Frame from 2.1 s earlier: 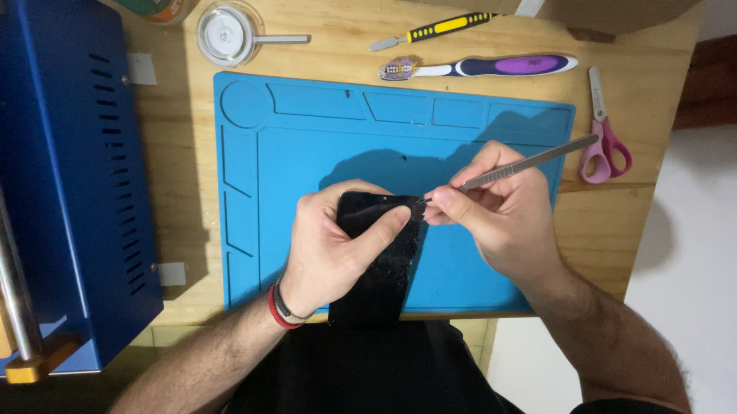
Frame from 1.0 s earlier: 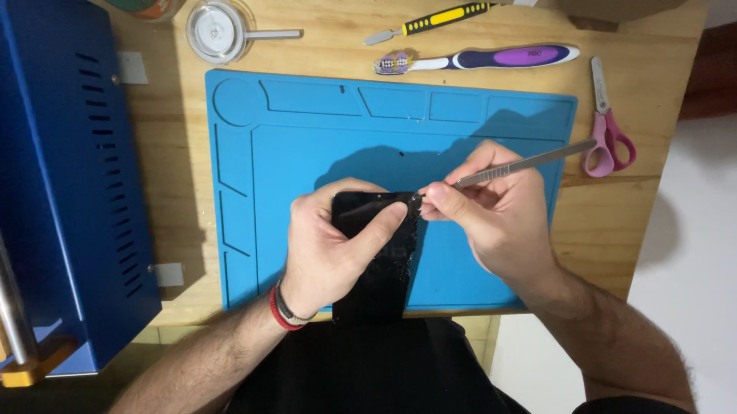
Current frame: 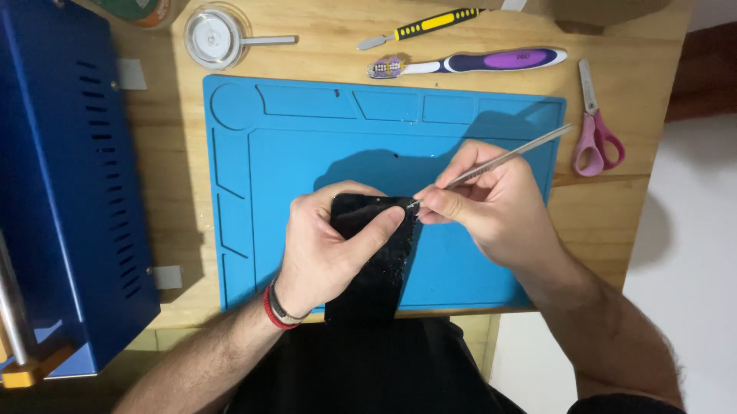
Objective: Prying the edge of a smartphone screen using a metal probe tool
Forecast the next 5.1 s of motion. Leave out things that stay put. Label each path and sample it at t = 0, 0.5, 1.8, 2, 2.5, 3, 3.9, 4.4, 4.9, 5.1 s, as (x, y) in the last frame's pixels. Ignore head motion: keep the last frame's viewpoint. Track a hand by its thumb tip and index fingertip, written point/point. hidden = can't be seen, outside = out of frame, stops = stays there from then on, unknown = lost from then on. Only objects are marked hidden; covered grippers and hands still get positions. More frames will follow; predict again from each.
metal scalpel-like probe tool: (491, 166) (485, 164) (446, 182) (444, 191) (495, 154) (440, 187) (486, 197) (507, 164) (516, 173) (515, 169)
right hand: (424, 195)/(441, 190) (430, 199)/(438, 190) (415, 152)/(414, 142) (415, 158)/(411, 149) (449, 130)/(442, 122) (423, 155)/(418, 153) (499, 184)/(433, 139) (464, 180)/(435, 182) (442, 191)/(450, 184) (444, 188)/(454, 181)

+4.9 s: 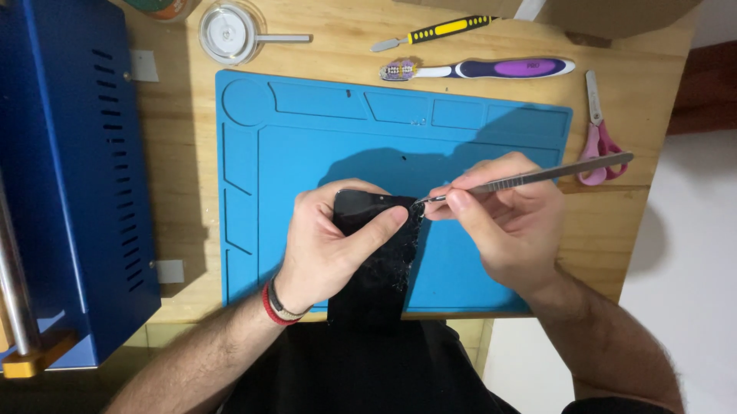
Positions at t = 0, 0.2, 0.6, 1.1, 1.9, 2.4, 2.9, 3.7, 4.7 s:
metal scalpel-like probe tool: (524, 179) (524, 176) (521, 174) (522, 176) (519, 175) (513, 170) (497, 160) (518, 158) (517, 159)

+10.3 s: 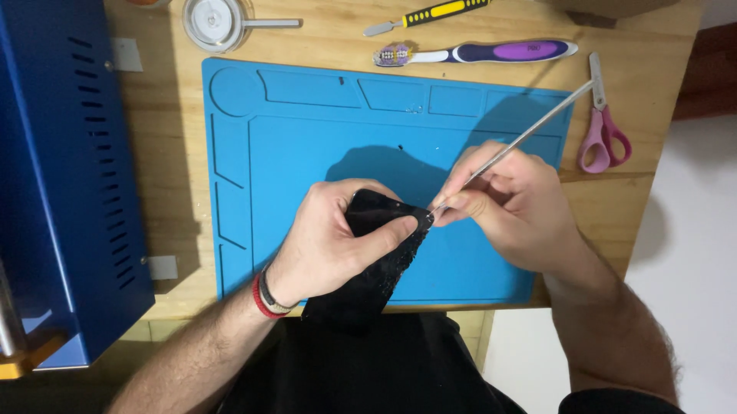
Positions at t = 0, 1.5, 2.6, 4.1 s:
left hand: (415, 220)/(405, 226) (412, 216)/(404, 218) (405, 204)/(397, 209) (406, 205)/(397, 208)
right hand: (449, 193)/(450, 194) (449, 186)/(452, 186) (447, 178)/(452, 173) (445, 180)/(453, 176)

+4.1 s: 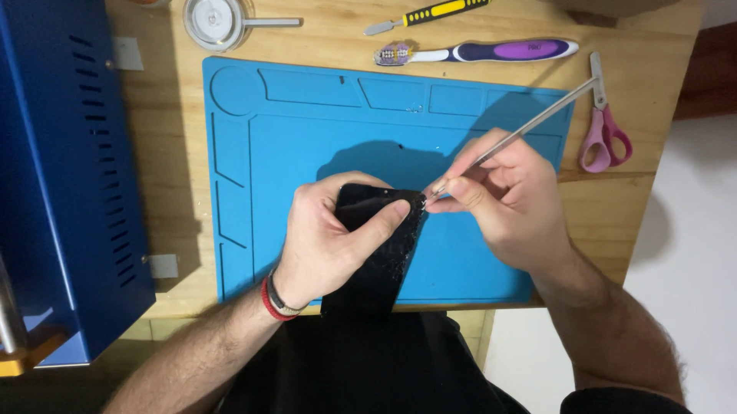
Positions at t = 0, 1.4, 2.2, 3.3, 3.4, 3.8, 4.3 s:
metal scalpel-like probe tool: (510, 139) (511, 142) (514, 141) (530, 130) (548, 124) (485, 164) (429, 174)
right hand: (444, 180)/(452, 176) (443, 184)/(448, 180) (446, 181)/(453, 177) (457, 171)/(468, 170) (467, 152)/(469, 153) (442, 137)/(440, 130) (410, 140)/(405, 137)

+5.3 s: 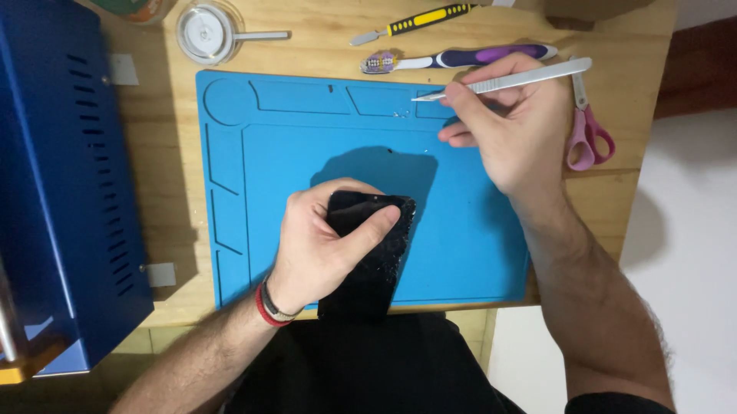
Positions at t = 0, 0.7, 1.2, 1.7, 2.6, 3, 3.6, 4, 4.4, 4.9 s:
metal scalpel-like probe tool: (502, 83) (513, 113) (546, 99) (479, 146) (495, 146) (495, 144) (493, 149) (488, 147) (483, 143) (492, 145)
left hand: (396, 210)/(387, 214) (394, 209)/(386, 213) (391, 205)/(383, 209) (381, 200)/(374, 202) (387, 202)/(381, 204) stops
right hand: (447, 81)/(461, 87) (489, 117)/(477, 127) (526, 115)/(489, 138) (432, 175)/(437, 170) (423, 185)/(444, 173) (420, 181)/(444, 171) (420, 179)/(442, 170) stops

